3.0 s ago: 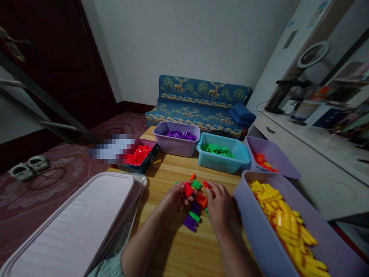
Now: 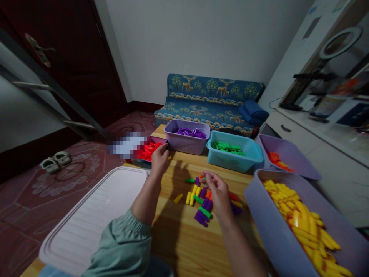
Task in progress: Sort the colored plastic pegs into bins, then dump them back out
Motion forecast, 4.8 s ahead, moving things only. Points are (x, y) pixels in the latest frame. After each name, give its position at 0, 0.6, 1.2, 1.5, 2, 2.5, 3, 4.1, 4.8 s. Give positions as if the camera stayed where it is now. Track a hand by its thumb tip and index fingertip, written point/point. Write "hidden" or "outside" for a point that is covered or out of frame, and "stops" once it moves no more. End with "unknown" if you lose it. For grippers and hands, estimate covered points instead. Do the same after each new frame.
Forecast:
bunch of yellow pegs: (192, 195) (192, 195) (193, 197) (197, 194) (203, 188) (195, 182) (204, 188) stops
yellow peg: (170, 158) (177, 165) (182, 197) hidden hidden hidden hidden hidden hidden
left hand: (169, 152)/(169, 144) (173, 169)/(177, 166) (180, 200)/(182, 195) (187, 193)/(191, 188) (203, 190)/(204, 187) (193, 178)/(195, 178) (198, 183)/(203, 184) (201, 195)/(204, 183) (193, 190)/(204, 181)
right hand: (207, 174)/(204, 173) (193, 201)/(189, 186) (197, 201)/(193, 189) (202, 200)/(198, 190) (206, 191)/(204, 186) (220, 183)/(220, 182) (205, 188)/(206, 188) (203, 190)/(202, 185) (203, 192)/(203, 188)

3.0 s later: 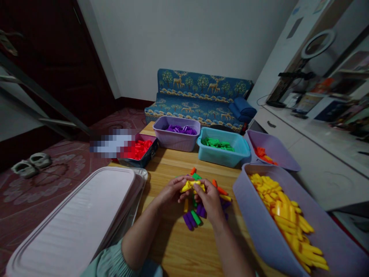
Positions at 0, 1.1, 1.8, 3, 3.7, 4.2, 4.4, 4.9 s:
bunch of yellow pegs: (192, 185) (191, 186) (192, 188) (186, 181) (190, 185) (194, 188) (203, 184) hidden
left hand: (187, 180)/(193, 181) (191, 192)/(194, 180) (182, 188)/(194, 178) (165, 169)/(177, 161) (196, 190)/(201, 177) (198, 193)/(198, 172) (185, 179)/(187, 168) (181, 176)/(184, 169)
right hand: (195, 184)/(196, 184) (192, 187)/(192, 182) (192, 189)/(193, 184) (200, 180)/(194, 177) (199, 178)/(190, 177) (196, 182)/(193, 180) (207, 179)/(206, 176) (282, 183)/(261, 166)

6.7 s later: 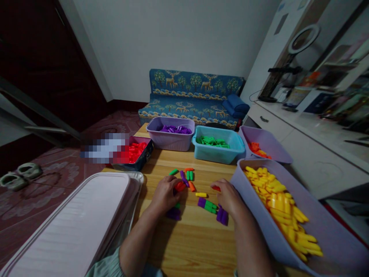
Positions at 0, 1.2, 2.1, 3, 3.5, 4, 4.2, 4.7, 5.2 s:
bunch of orange pegs: (180, 186) (176, 174) (190, 177) (203, 173) (193, 177) (193, 178) (193, 180) (195, 180) (185, 194)
left hand: (179, 192)/(184, 183) (173, 174)/(177, 172) (181, 177)/(183, 176) (181, 172)/(185, 168) (191, 173)/(191, 169) (192, 177)/(191, 169) (192, 178)/(193, 171) (177, 166)/(177, 164) (186, 202)/(194, 200)
right hand: (223, 194)/(210, 186) (184, 173)/(183, 171) (190, 176)/(190, 178) (212, 168)/(205, 166) (204, 167)/(196, 165) (205, 167)/(195, 166) (202, 168)/(194, 165) (202, 170)/(197, 172) (195, 188)/(195, 187)

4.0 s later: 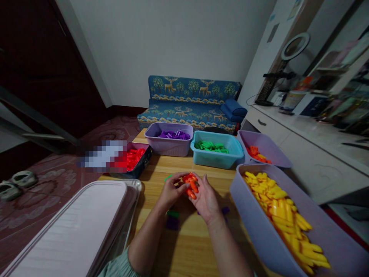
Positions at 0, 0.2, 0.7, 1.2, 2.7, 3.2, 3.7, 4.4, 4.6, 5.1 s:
bunch of orange pegs: (192, 185) (192, 186) (194, 187) (184, 201) (186, 181) (187, 185) (191, 188) (208, 150) (213, 150) hidden
left hand: (190, 184)/(190, 175) (191, 185)/(192, 177) (176, 172)/(175, 170) (185, 210)/(193, 208) (155, 168)/(170, 162) (164, 167)/(180, 163) (166, 168)/(181, 164) (173, 164)/(183, 160) (196, 149)/(203, 147) (248, 124)/(253, 131)
right hand: (203, 173)/(193, 172) (200, 174)/(192, 172) (200, 176)/(195, 178) (195, 195)/(195, 194) (200, 175)/(193, 176) (194, 179)/(193, 177) (192, 182)/(193, 179) (206, 144)/(211, 142) (210, 146)/(214, 141) unknown

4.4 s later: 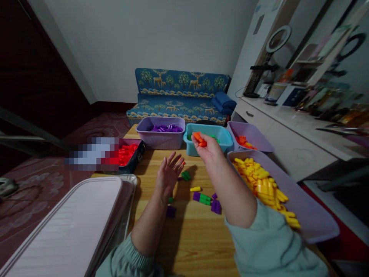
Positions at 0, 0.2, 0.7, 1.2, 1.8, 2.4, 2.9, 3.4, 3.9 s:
bunch of purple pegs: hidden hidden hidden hidden (167, 190) (172, 190) (175, 189) (176, 185) (176, 184)
bunch of green pegs: (205, 199) (205, 199) (205, 199) (205, 199) (205, 199) (205, 199) (199, 199) (187, 187) (187, 185)
orange peg: hidden hidden hidden hidden (182, 161) (201, 172) (201, 186) (186, 177) (186, 177)
left hand: (167, 155)/(176, 151) (189, 139)/(195, 137) (237, 113)/(241, 120) (217, 124)/(218, 126) (169, 215)/(176, 194) (174, 196)/(179, 189) (177, 193)/(182, 184) (173, 187)/(176, 185) (177, 185)/(178, 185)

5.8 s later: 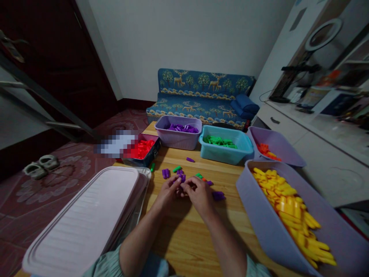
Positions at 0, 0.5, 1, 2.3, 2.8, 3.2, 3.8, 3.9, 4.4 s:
bunch of purple pegs: (181, 178) (166, 175) (153, 173) (177, 178) (177, 180) (179, 164) (187, 127) hidden hidden
left hand: (182, 178)/(184, 176) (166, 177)/(169, 171) (157, 173)/(156, 167) (176, 174)/(178, 171) (178, 175)/(179, 172) (181, 156)/(182, 158) (190, 127)/(191, 128) (192, 144)/(193, 141) (181, 195)/(186, 185)
right hand: (184, 182)/(184, 185) (188, 166)/(183, 162) (160, 166)/(156, 165) (186, 175)/(185, 166) (182, 180)/(178, 169) (181, 162)/(180, 153) (192, 131)/(191, 129) (193, 141)/(191, 140) (203, 178)/(198, 169)

